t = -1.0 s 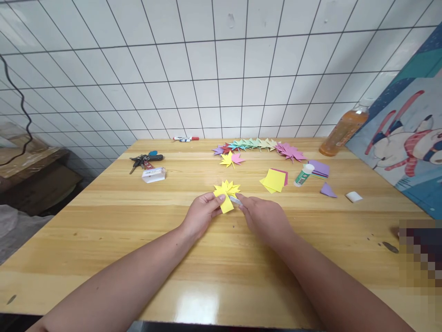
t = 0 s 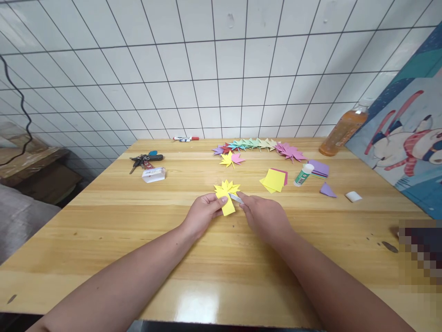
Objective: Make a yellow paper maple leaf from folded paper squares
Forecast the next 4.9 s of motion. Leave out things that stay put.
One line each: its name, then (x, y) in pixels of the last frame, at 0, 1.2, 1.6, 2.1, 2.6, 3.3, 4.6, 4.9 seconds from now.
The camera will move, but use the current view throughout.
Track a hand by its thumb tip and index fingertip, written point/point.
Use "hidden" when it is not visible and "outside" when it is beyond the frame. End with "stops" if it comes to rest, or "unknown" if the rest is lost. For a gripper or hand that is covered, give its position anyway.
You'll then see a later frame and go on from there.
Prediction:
slim silver craft knife: (236, 198) (237, 199) (238, 200) (237, 198) (237, 198) (235, 201) (263, 191) (274, 198)
left hand: (228, 198)/(232, 196) (227, 199)/(231, 198) (231, 202)/(233, 199) (230, 199)/(231, 201) (231, 201)/(230, 201) (235, 204)/(234, 203) (233, 205)/(231, 199) (232, 201)/(231, 201)
right hand: (243, 204)/(238, 194) (247, 205)/(239, 195) (250, 206)/(240, 195) (251, 208)/(239, 197) (249, 205)/(240, 195) (248, 209)/(237, 198) (269, 194)/(268, 184) (245, 199)/(237, 199)

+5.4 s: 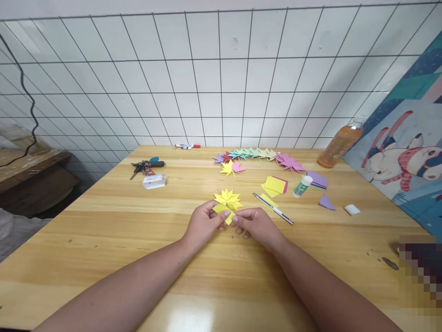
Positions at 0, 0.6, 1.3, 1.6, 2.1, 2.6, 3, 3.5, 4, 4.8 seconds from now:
small yellow paper piece (leaf stem): (226, 214) (226, 214) (226, 217) (226, 217) (228, 215) (228, 217) (230, 216) (229, 223) (230, 225) (232, 228)
left hand: (233, 214)/(229, 209) (231, 214)/(228, 211) (232, 214)/(229, 211) (231, 216)/(228, 213) (233, 216)/(232, 211) (230, 215)/(230, 211) (232, 216)/(230, 212) (233, 220)/(234, 217) (237, 228)/(237, 232) (234, 223)/(235, 227)
right hand: (231, 218)/(228, 220) (233, 219)/(230, 219) (232, 220)/(231, 223) (232, 220)/(233, 223) (234, 220)/(235, 217) (234, 221)/(230, 217) (235, 221)/(236, 221) (237, 224)/(236, 227) (237, 231)/(240, 233) (242, 224)/(239, 228)

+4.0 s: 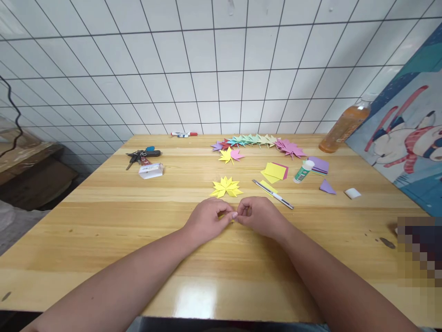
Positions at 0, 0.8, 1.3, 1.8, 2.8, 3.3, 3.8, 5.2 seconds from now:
small yellow paper piece (leaf stem): (229, 212) (231, 214) (232, 212) (234, 209) (233, 208) (230, 205) (223, 196) (226, 198)
green and white glue stick: (303, 171) (303, 171) (303, 171) (303, 171) (303, 171) (303, 171) (301, 169) (246, 195)
left hand: (236, 215)/(236, 218) (233, 210)/(234, 213) (232, 211)/(233, 213) (231, 210)/(232, 212) (234, 209)/(235, 213) (232, 202)/(231, 203) (222, 192)/(223, 195) (229, 196)/(228, 198)
right hand: (236, 217)/(239, 219) (241, 210)/(238, 214) (238, 211)/(234, 213) (238, 210)/(234, 210) (233, 203)/(232, 203) (235, 200)/(236, 200) (292, 170)/(308, 161) (248, 200)/(243, 194)

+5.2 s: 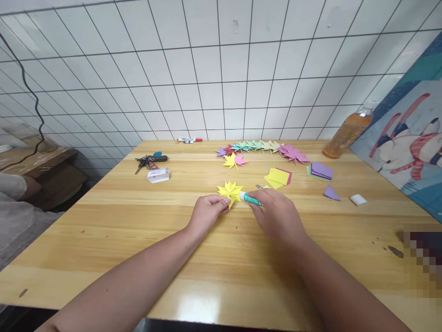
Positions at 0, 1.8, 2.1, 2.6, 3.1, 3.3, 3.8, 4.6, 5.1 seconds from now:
yellow folded paper maple leaf: (230, 191) (230, 191) (230, 191) (230, 191) (230, 191) (230, 191) (234, 191) (240, 203) (241, 207)
small yellow paper piece (leaf stem): (231, 202) (229, 205) (231, 209) (231, 213) (236, 217) (236, 214) (259, 187) (281, 192) (281, 192)
green and white glue stick: (251, 199) hidden (312, 176) stops
left hand: (234, 200)/(233, 202) (238, 213)/(224, 211) (240, 215)/(235, 203) (233, 212)/(234, 199) (242, 221)/(241, 202) (237, 209)/(236, 199) (224, 196)/(229, 192) (237, 227)/(241, 206) (244, 236)/(243, 217)

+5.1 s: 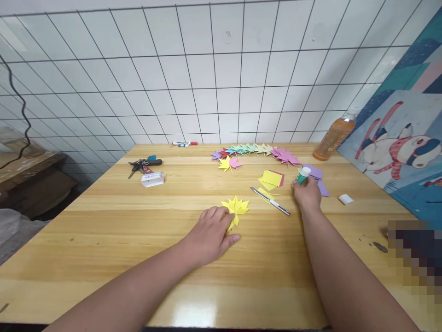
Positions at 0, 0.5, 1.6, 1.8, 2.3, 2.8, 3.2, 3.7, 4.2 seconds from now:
yellow folded paper maple leaf: (235, 209) (234, 209) (244, 213) (240, 210) (244, 213) (240, 215) (247, 216) (238, 215) (238, 217)
green and white glue stick: (303, 175) (253, 196) (251, 204) (249, 206) (253, 201) (246, 206) (252, 199) (249, 204) (244, 202)
left hand: (238, 238)/(237, 219) (238, 239)/(239, 216) (241, 243)/(245, 223) (242, 243)/(245, 225) (239, 240)/(245, 225) (240, 239)/(244, 226) (238, 233)/(243, 226) (243, 238)/(245, 219) (250, 244)/(246, 219)
right hand: (293, 181)/(301, 176) (254, 194)/(255, 195) (253, 197)/(257, 201) (246, 204)/(249, 207) (252, 197)/(257, 202) (243, 204)/(247, 206) (250, 195)/(255, 198) (249, 198)/(254, 202) (241, 201)/(244, 203)

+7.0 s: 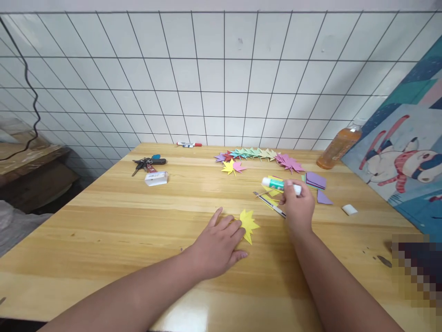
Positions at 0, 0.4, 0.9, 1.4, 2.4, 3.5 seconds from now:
yellow folded paper maple leaf: (247, 225) (235, 226) (235, 222) (233, 219) (236, 220) (229, 213)
small yellow paper piece (leaf stem): hidden (276, 200) (276, 200) hidden hidden (236, 213)
green and white glue stick: (280, 185) (297, 174) (298, 184) stops
left hand: (247, 254)/(245, 235) (227, 225)/(239, 217) (227, 223)/(230, 215) (216, 213)/(231, 206) (216, 223)/(240, 210) (222, 204)/(225, 202)
right hand: (285, 181)/(286, 184) (298, 178)/(295, 175) (293, 190)/(302, 180) (268, 196)/(257, 192) (317, 179)/(317, 174) (245, 214)/(242, 218)

